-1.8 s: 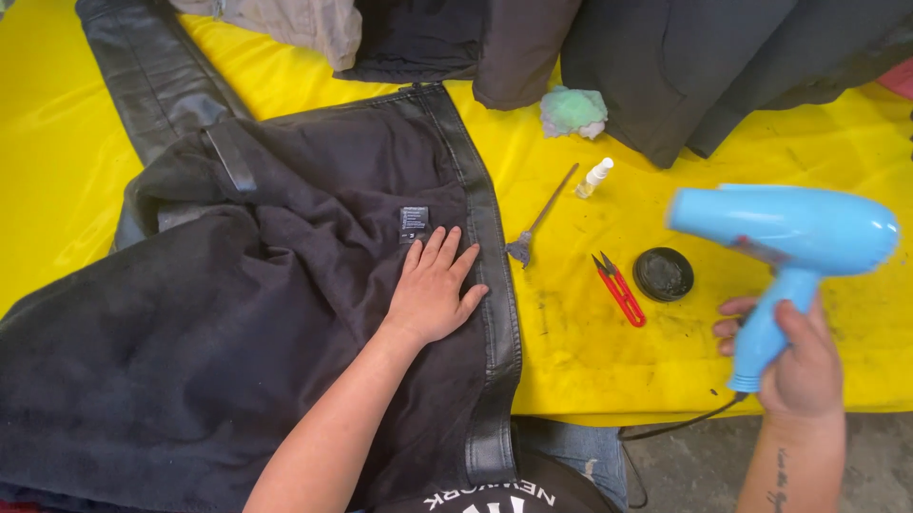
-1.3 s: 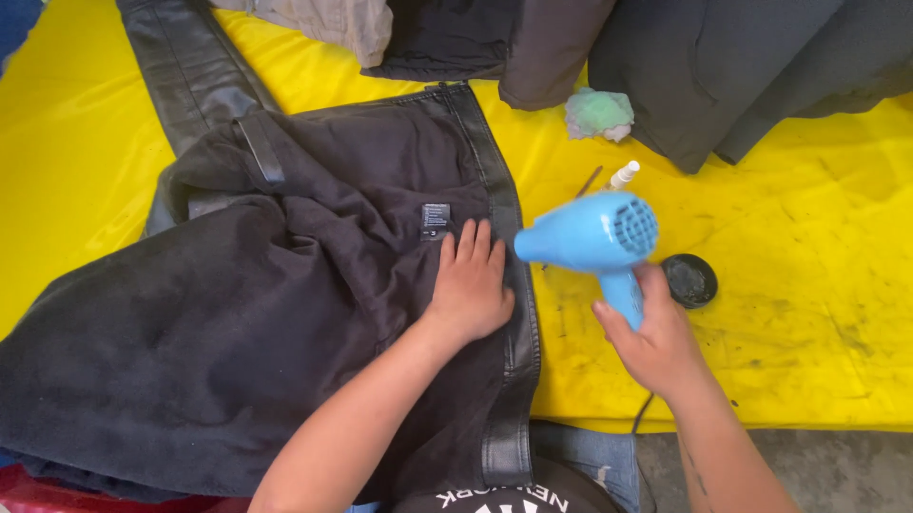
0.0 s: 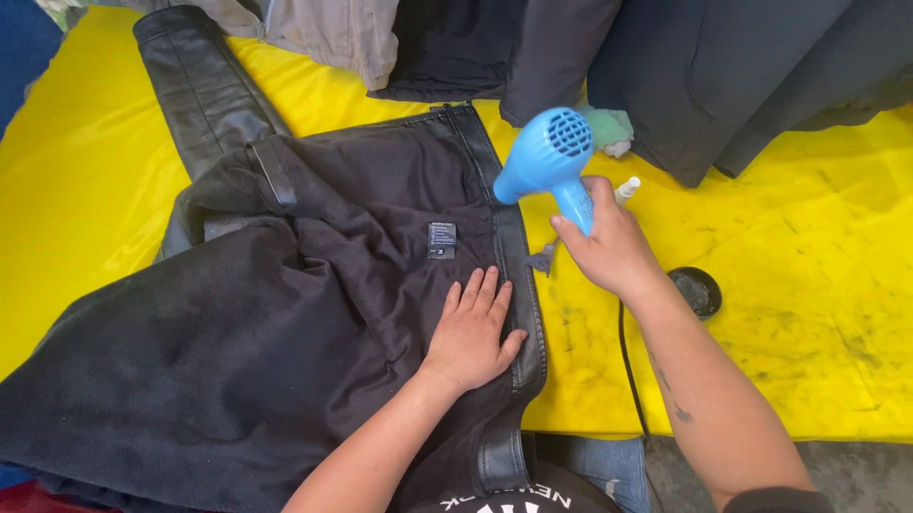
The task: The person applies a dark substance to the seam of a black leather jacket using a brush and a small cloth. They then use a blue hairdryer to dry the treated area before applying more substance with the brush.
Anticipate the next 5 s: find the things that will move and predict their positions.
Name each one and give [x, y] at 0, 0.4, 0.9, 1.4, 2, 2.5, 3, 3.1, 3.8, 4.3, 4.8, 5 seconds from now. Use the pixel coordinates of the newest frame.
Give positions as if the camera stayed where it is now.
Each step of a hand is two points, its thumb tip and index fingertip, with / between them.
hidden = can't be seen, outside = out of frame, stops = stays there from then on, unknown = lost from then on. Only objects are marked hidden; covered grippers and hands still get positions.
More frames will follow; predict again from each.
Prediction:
blue hairdryer: [551, 162] [623, 279] [565, 196] [534, 166] [589, 260] [562, 175] [614, 283] [601, 260] [609, 266] [590, 200] [599, 257] [630, 271]
left hand: [525, 333]/[509, 286] [524, 330]/[509, 283] [523, 334]/[507, 286] [522, 334]/[506, 286] [523, 335]/[505, 285] [525, 339]/[503, 297] [512, 328]/[502, 298] [511, 328]/[501, 298] [496, 316]/[498, 292] [499, 320]/[500, 294] [503, 322]/[501, 293] [516, 329]/[506, 293]
right hand: [552, 223]/[577, 191] [635, 347]/[642, 305] [574, 256]/[592, 226] [548, 222]/[568, 193] [610, 318]/[619, 287] [574, 231]/[591, 202] [637, 344]/[639, 304] [619, 323]/[623, 283] [625, 332]/[633, 294] [592, 264]/[608, 234] [614, 318]/[619, 286] [641, 338]/[642, 288]

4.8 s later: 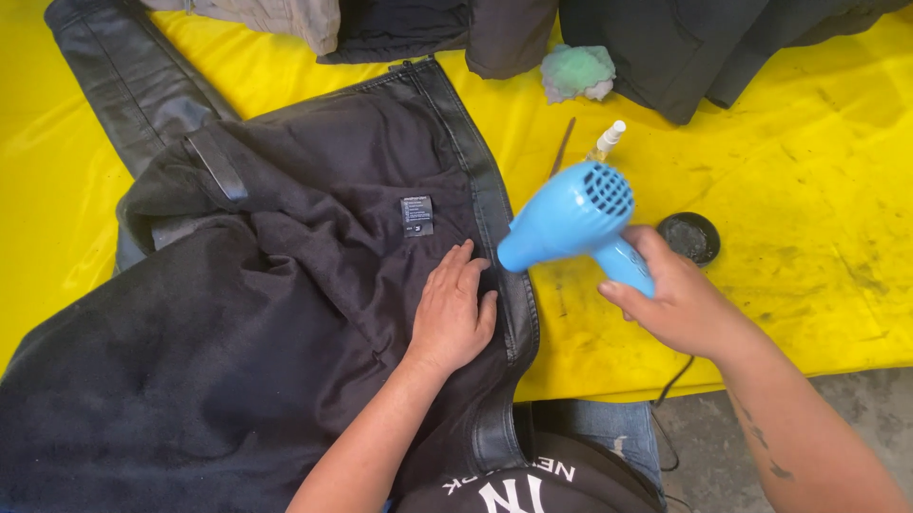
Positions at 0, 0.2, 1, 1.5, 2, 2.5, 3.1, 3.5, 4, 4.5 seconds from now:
blue hairdryer: [582, 219] [617, 229] [885, 201] [821, 198] [805, 201] stops
thin brush with cloth-wrapped tip: [558, 160] [558, 160] [558, 160] [558, 160] [558, 160] [558, 160] [524, 159] [532, 128] [458, 157] [510, 137]
black leather jacket: [278, 285] [278, 285] [278, 285] [278, 285] [278, 285] [282, 291] [282, 309] [286, 300] stops
left hand: [491, 296]/[485, 266] [504, 302]/[490, 265] [533, 330]/[512, 274] [524, 356]/[513, 288] [515, 336]/[490, 293] [492, 328]/[504, 310] [498, 423]/[520, 422] [506, 362]/[519, 342] [466, 205]/[460, 175] [475, 214]/[461, 173]
right hand: [605, 282]/[609, 246] [635, 299]/[633, 244] [877, 220]/[860, 219] [801, 219]/[798, 229] [795, 237]/[836, 236] [558, 228]/[571, 196] [515, 210]/[517, 185] [526, 183]/[532, 153] [486, 210]/[483, 179] [484, 161]/[481, 153]

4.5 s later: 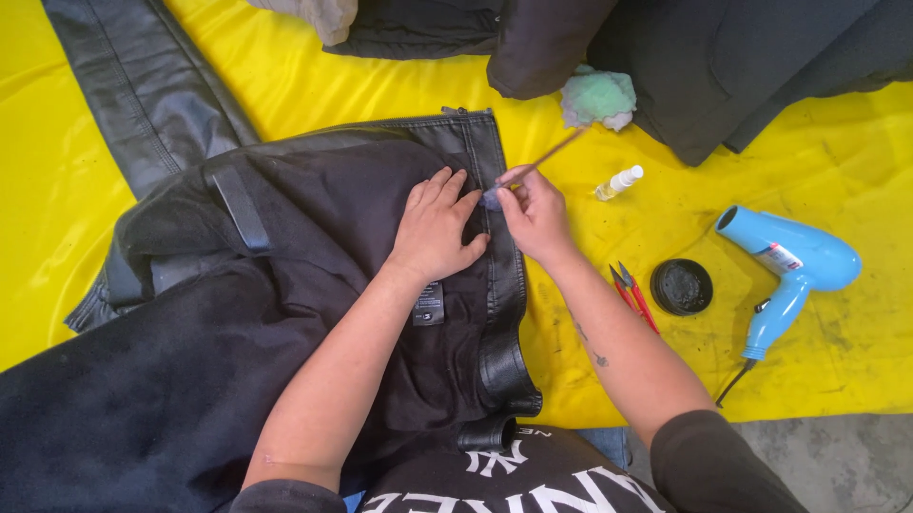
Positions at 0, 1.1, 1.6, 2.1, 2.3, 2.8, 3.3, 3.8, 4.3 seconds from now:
thin brush with cloth-wrapped tip: [532, 167] [817, 256] [738, 255] [743, 254] [741, 252] [825, 249] [517, 173] [506, 187] [523, 173]
right hand: [503, 189]/[501, 180] [733, 257]/[735, 252] [700, 273]/[701, 266] [696, 271]/[701, 267] [693, 269]/[700, 265] [743, 243]/[726, 241] [481, 222]/[484, 204] [486, 213]/[487, 202] [496, 203]/[496, 192]

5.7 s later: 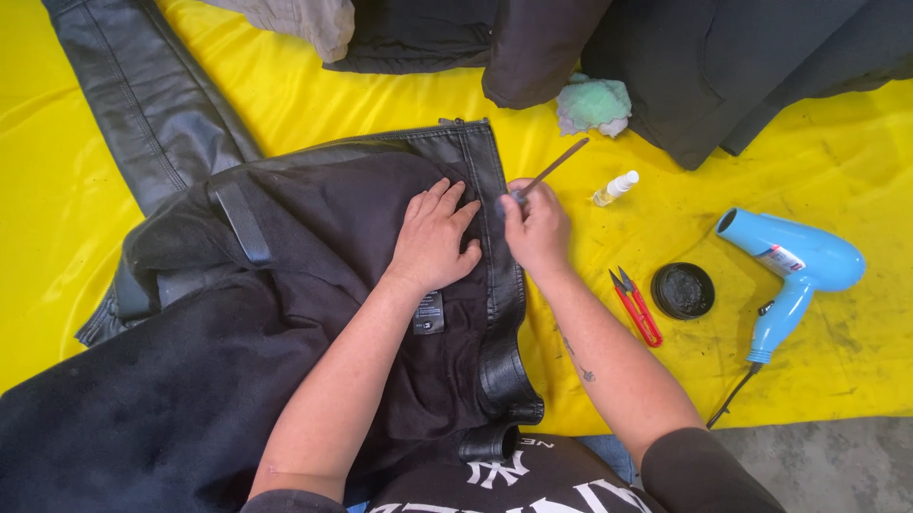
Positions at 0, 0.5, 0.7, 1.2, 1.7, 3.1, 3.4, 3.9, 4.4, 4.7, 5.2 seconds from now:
thin brush with cloth-wrapped tip: [544, 174] [540, 185] [529, 197] [533, 182] [539, 159] [544, 171] [538, 169] [539, 171] [545, 172] [536, 168] [547, 174]
right hand: [510, 195]/[512, 185] [513, 192]/[510, 182] [496, 203]/[498, 193] [499, 201]/[501, 193] [503, 183]/[505, 176] [515, 177]/[516, 169] [499, 186]/[501, 181] [500, 187]/[502, 180] [510, 180]/[510, 173] [494, 191]/[496, 183] [497, 191]/[500, 180]

